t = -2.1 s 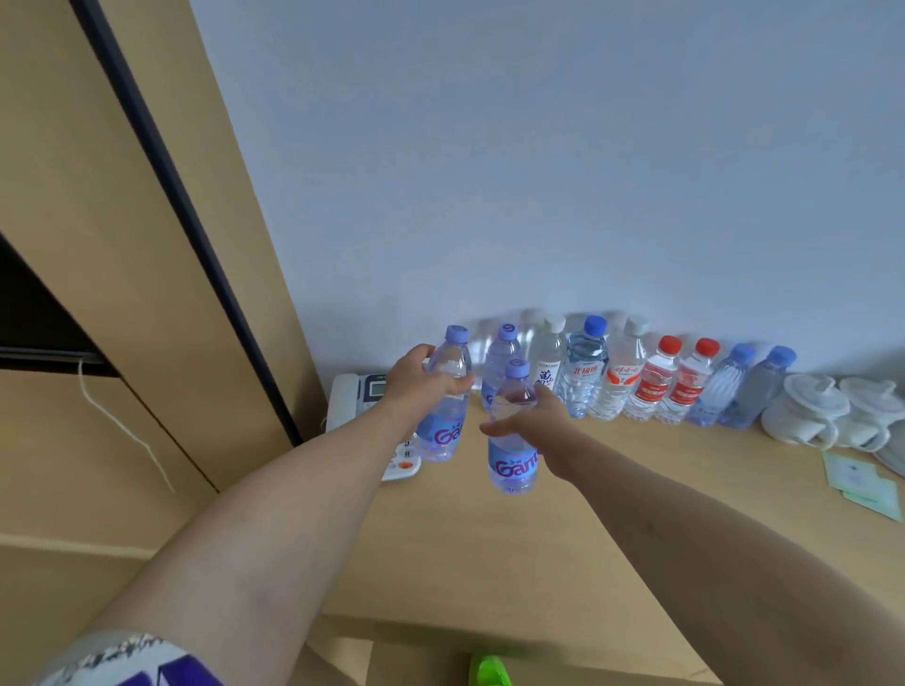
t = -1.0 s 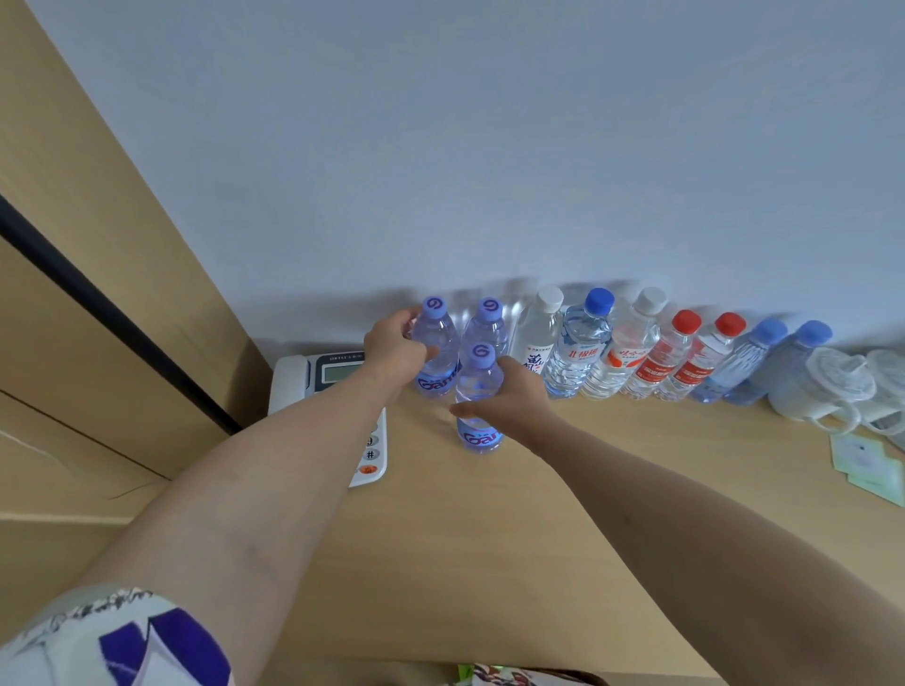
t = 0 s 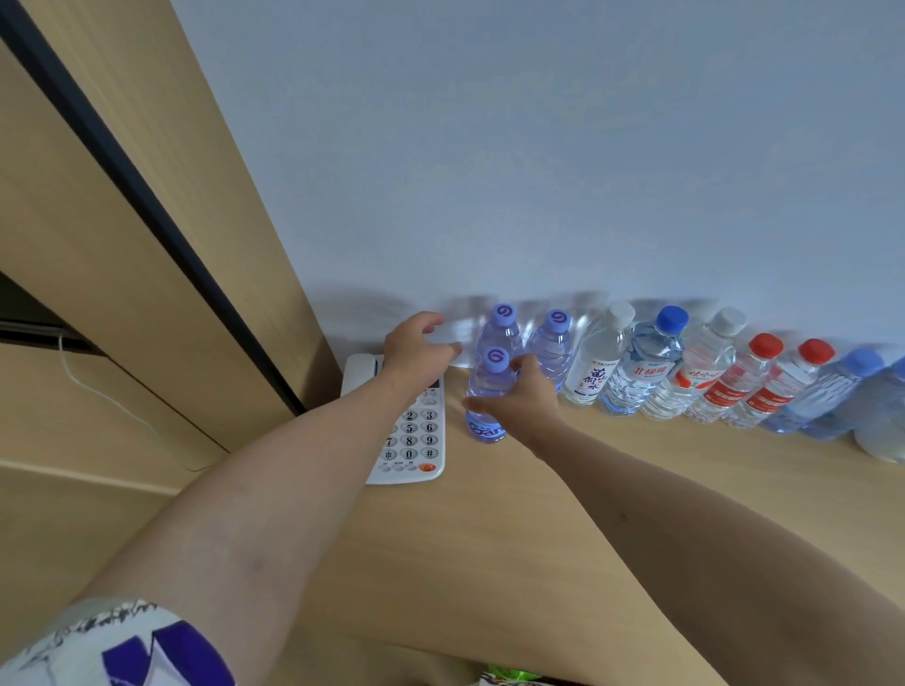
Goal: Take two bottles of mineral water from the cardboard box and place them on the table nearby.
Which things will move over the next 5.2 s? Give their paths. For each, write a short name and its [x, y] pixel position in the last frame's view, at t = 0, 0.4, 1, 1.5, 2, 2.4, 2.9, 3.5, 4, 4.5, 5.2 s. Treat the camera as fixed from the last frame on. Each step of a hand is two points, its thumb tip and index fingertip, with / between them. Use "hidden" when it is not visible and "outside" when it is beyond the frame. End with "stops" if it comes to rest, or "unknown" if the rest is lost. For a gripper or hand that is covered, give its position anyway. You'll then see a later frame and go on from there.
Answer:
left hand: [456, 343]/[441, 318] [476, 343]/[466, 310] [777, 599]/[789, 522] outside unknown
right hand: [463, 401]/[505, 370] [487, 411]/[532, 356] [800, 681]/outside unknown

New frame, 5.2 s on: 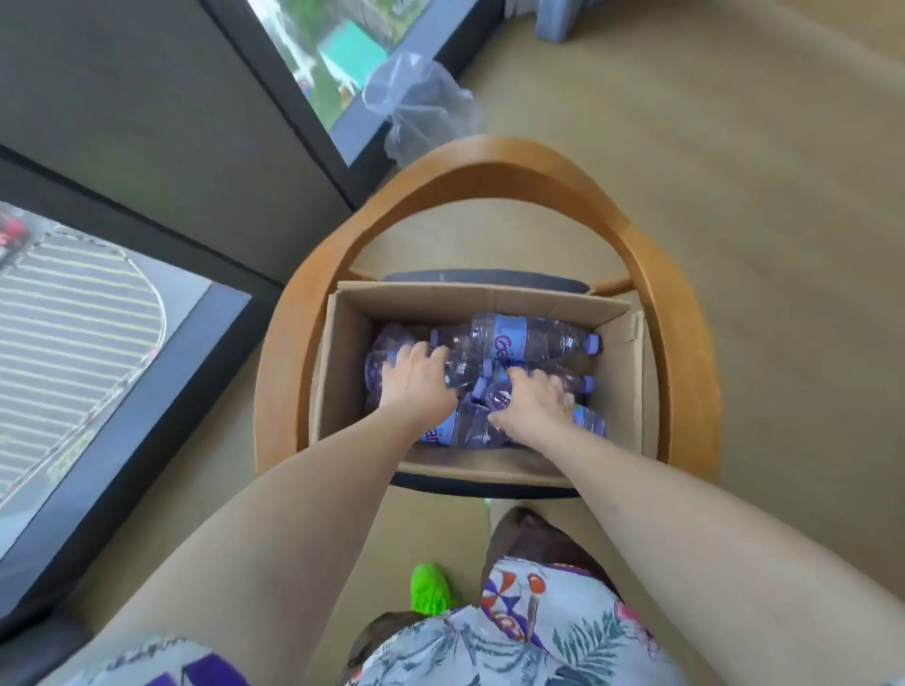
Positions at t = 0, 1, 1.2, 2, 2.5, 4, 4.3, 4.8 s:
purple-capped Ganten water bottle: [424, 371] [433, 373] [430, 376] [258, 413] outside hidden hidden hidden
purple-capped Ganten water bottle: [546, 407] [550, 416] [549, 415] [405, 395] outside hidden hidden hidden
left hand: [452, 389]/[440, 355] [441, 394]/[453, 362] [438, 393]/[450, 360] [310, 364]/[261, 341] outside unknown
right hand: [492, 414]/[512, 377] [509, 428]/[522, 383] [511, 429]/[524, 384] [359, 399]/[386, 336] outside unknown

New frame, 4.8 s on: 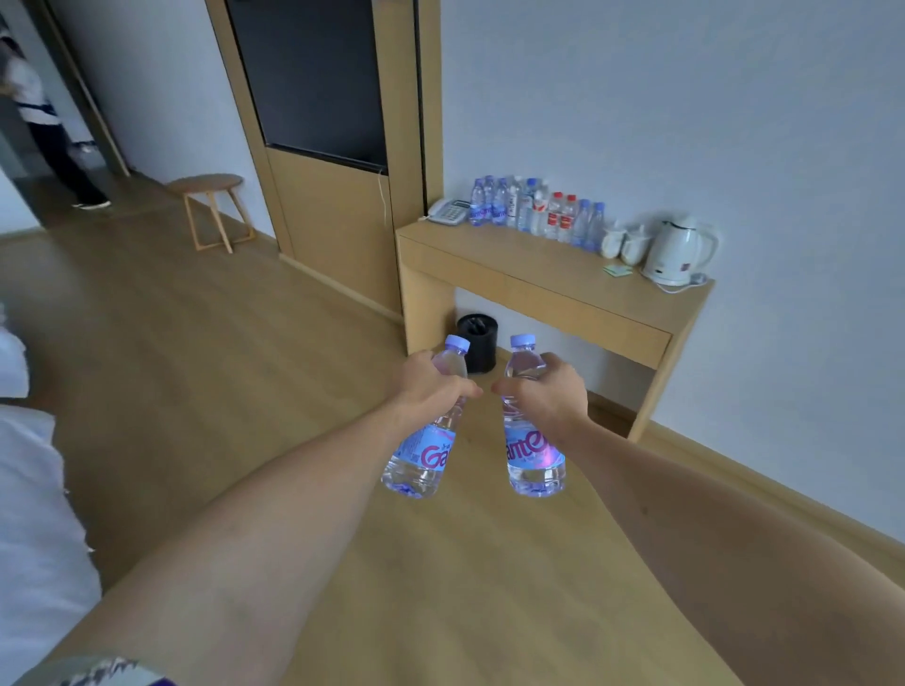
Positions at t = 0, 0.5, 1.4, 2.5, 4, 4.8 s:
purple-capped Ganten water bottle: [427, 420] [413, 286] [454, 214] [485, 189] stops
purple-capped Ganten water bottle: [532, 419] [476, 292] [499, 217] [501, 197] [497, 189] [494, 186]
left hand: [483, 390]/[450, 376] [449, 273]/[435, 272] [479, 206]/[465, 211] [499, 193]/[495, 193] [491, 194]/[497, 189] [491, 188]/[496, 189]
right hand: [495, 385]/[519, 370] [456, 277]/[478, 276] [485, 207]/[499, 214] [500, 199]/[505, 200] [501, 198]/[509, 195] [503, 194]/[512, 192]

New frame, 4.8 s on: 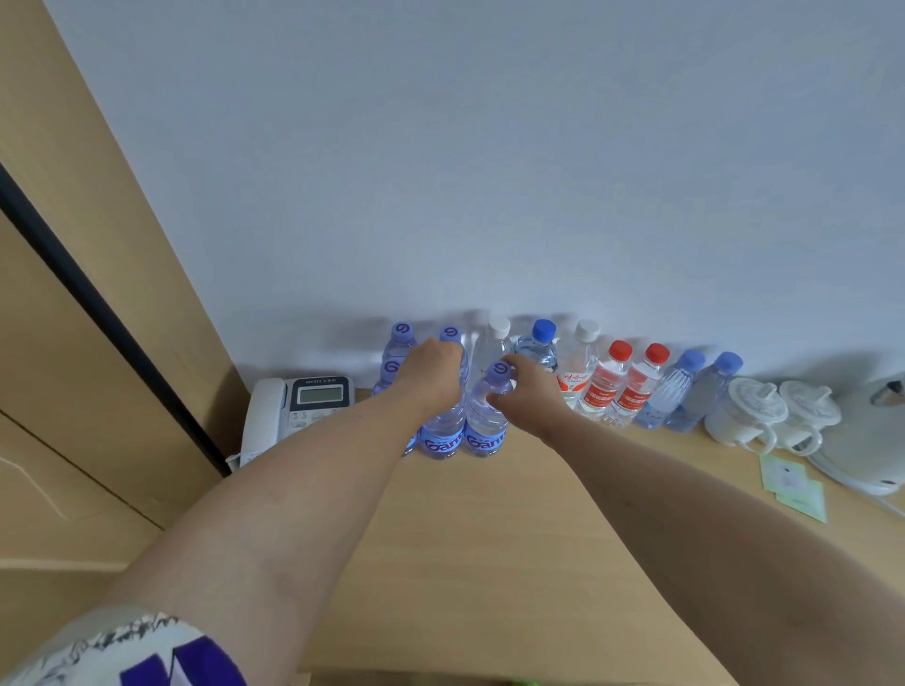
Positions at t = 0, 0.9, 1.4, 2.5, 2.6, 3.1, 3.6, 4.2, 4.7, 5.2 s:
purple-capped Ganten water bottle: [443, 414] [540, 476] hidden hidden hidden hidden hidden hidden hidden hidden
purple-capped Ganten water bottle: [489, 410] [573, 461] hidden hidden hidden hidden hidden hidden hidden hidden
left hand: [440, 378]/[447, 368] outside unknown
right hand: [491, 395]/[500, 369] outside unknown

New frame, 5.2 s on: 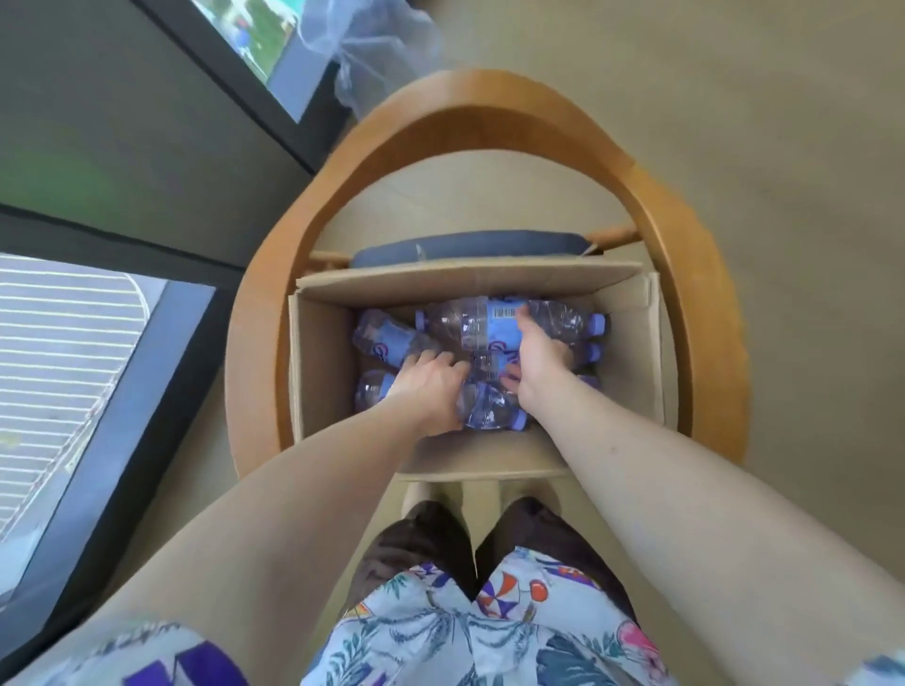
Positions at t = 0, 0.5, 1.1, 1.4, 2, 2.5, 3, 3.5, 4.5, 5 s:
purple-capped Ganten water bottle: [438, 399] [441, 400] [409, 407] [410, 408] [67, 573] outside outside outside outside outside
purple-capped Ganten water bottle: [529, 322] [522, 315] [539, 361] [520, 363] [273, 462] outside outside outside outside outside
left hand: [461, 419]/[458, 371] [446, 410]/[460, 371] [409, 445]/[402, 387] [413, 447]/[385, 395] [144, 506]/[92, 484] outside outside outside outside outside
right hand: [516, 302]/[528, 339] [505, 285]/[527, 322] [509, 348]/[554, 339] [482, 364]/[527, 328] [148, 505]/[252, 378] outside outside outside outside outside

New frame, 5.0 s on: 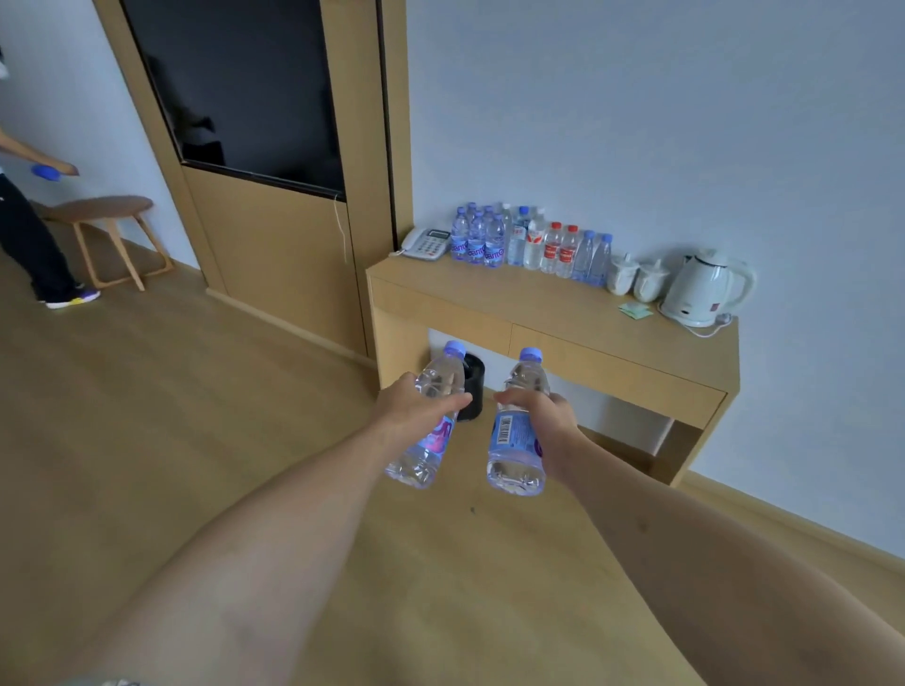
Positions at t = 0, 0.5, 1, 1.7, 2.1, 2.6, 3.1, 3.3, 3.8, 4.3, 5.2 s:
purple-capped Ganten water bottle: [428, 417] [420, 318] [452, 259] [477, 240] [498, 234] [511, 234] [510, 229] [510, 227] [511, 227] [507, 225] [528, 226]
purple-capped Ganten water bottle: [520, 424] [487, 337] [494, 281] [508, 261] [524, 260] [532, 253] [531, 247] [531, 246] [531, 246] [527, 237] hidden
left hand: [470, 391]/[435, 391] [449, 292]/[432, 308] [470, 239]/[459, 257] [494, 240]/[491, 237] [513, 242]/[506, 235] [524, 239]/[519, 234] [523, 233]/[518, 229] [523, 231]/[516, 227] [525, 231]/[518, 226] [523, 221]/[526, 216] [628, 289]/[648, 280]
right hand: [495, 401]/[516, 402] [475, 302]/[489, 319] [489, 250]/[498, 271] [505, 244]/[514, 251] [518, 249]/[534, 247] [526, 242]/[534, 241] [527, 231]/[533, 233] [528, 230]/[533, 236] [526, 229]/[532, 236] [531, 224]/[552, 223] [617, 297]/[660, 296]

